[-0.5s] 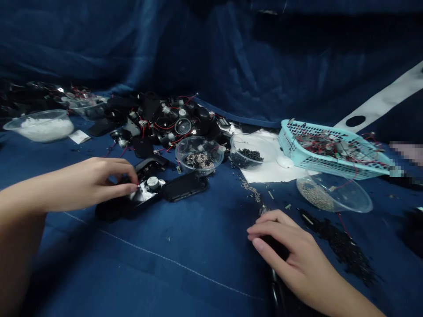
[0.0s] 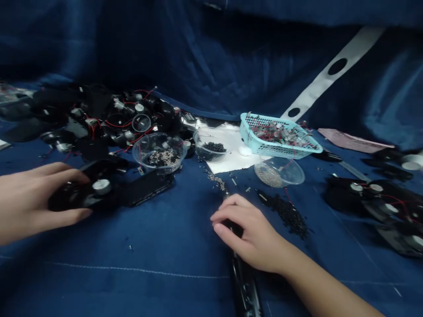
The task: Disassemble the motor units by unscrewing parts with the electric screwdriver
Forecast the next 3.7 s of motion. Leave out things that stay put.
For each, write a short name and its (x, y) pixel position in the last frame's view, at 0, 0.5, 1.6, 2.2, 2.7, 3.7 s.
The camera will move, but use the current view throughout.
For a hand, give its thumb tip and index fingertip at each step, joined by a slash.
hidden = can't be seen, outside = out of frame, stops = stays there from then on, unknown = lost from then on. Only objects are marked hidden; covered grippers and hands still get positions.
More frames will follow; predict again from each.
black corded electric screwdriver: (242, 264) (242, 264) (242, 264) (242, 264) (242, 264) (332, 226)
black motor unit housing with red wire: (117, 206) (162, 208) (198, 199) (204, 206) (188, 192) (183, 192)
right hand: (216, 227)/(211, 223) (220, 243)/(212, 205) (222, 232)/(227, 197) (213, 239)/(223, 186) (233, 221)/(225, 209) (329, 246)/(312, 206)

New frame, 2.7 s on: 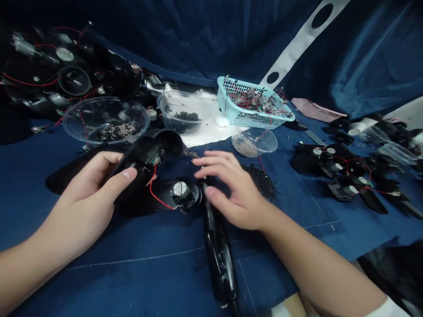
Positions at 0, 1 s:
black corded electric screwdriver: (217, 242) (313, 192)
right hand: (206, 197)/(196, 185) (305, 216)/(288, 171)

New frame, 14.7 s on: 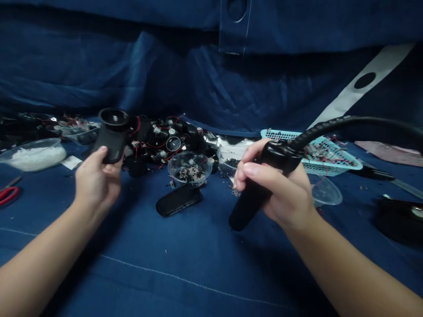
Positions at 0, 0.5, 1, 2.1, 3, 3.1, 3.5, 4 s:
black corded electric screwdriver: (261, 185) (263, 185) (250, 185) (259, 180) stops
flat black oblong cover: hidden hidden hidden (139, 166) (149, 204) (153, 206) stops
round black motor mount with wired circuit board: hidden hidden hidden (117, 158) (117, 158) (117, 158) (116, 159) (107, 137)
right hand: (241, 165)/(245, 166) (231, 172)/(238, 168) (218, 187)/(228, 171) (235, 161)/(239, 163) (233, 165)/(238, 164) (233, 165)/(238, 164) (232, 166)/(239, 164) (230, 167)/(237, 161)

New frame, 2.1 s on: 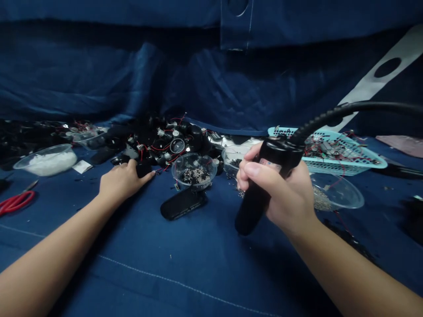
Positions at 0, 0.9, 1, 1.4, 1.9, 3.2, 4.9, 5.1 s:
flat black oblong cover: (141, 169) (152, 209) stops
round black motor mount with wired circuit board: (120, 159) (120, 159) (120, 159) (121, 163) (110, 141) (119, 148) (125, 168) (114, 166)
left hand: (156, 173)/(139, 169) (140, 191)/(147, 188) (144, 188)/(146, 188) (122, 167)/(117, 155) (106, 143)/(103, 134) (120, 159)/(108, 148) (139, 167)/(136, 166) unknown
right hand: (239, 164)/(243, 165) (237, 168)/(243, 166) (237, 168)/(242, 166) (235, 168)/(243, 166) (233, 170)/(241, 163) (235, 169)/(245, 164) stops

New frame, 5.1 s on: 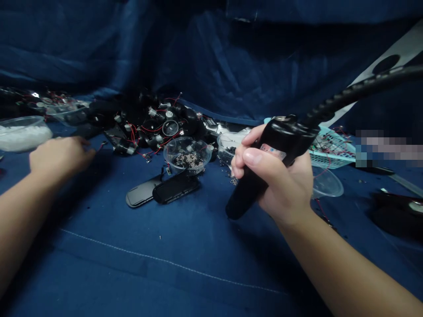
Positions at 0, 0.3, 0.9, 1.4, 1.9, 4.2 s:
black corded electric screwdriver: (268, 166) (269, 166) (276, 164) (304, 166) (285, 162) (263, 160)
round black motor mount with wired circuit board: (97, 145) (74, 140) (175, 220) hidden hidden hidden
right hand: (237, 148)/(246, 145) (239, 148)/(246, 146) (250, 139)/(245, 145) unknown

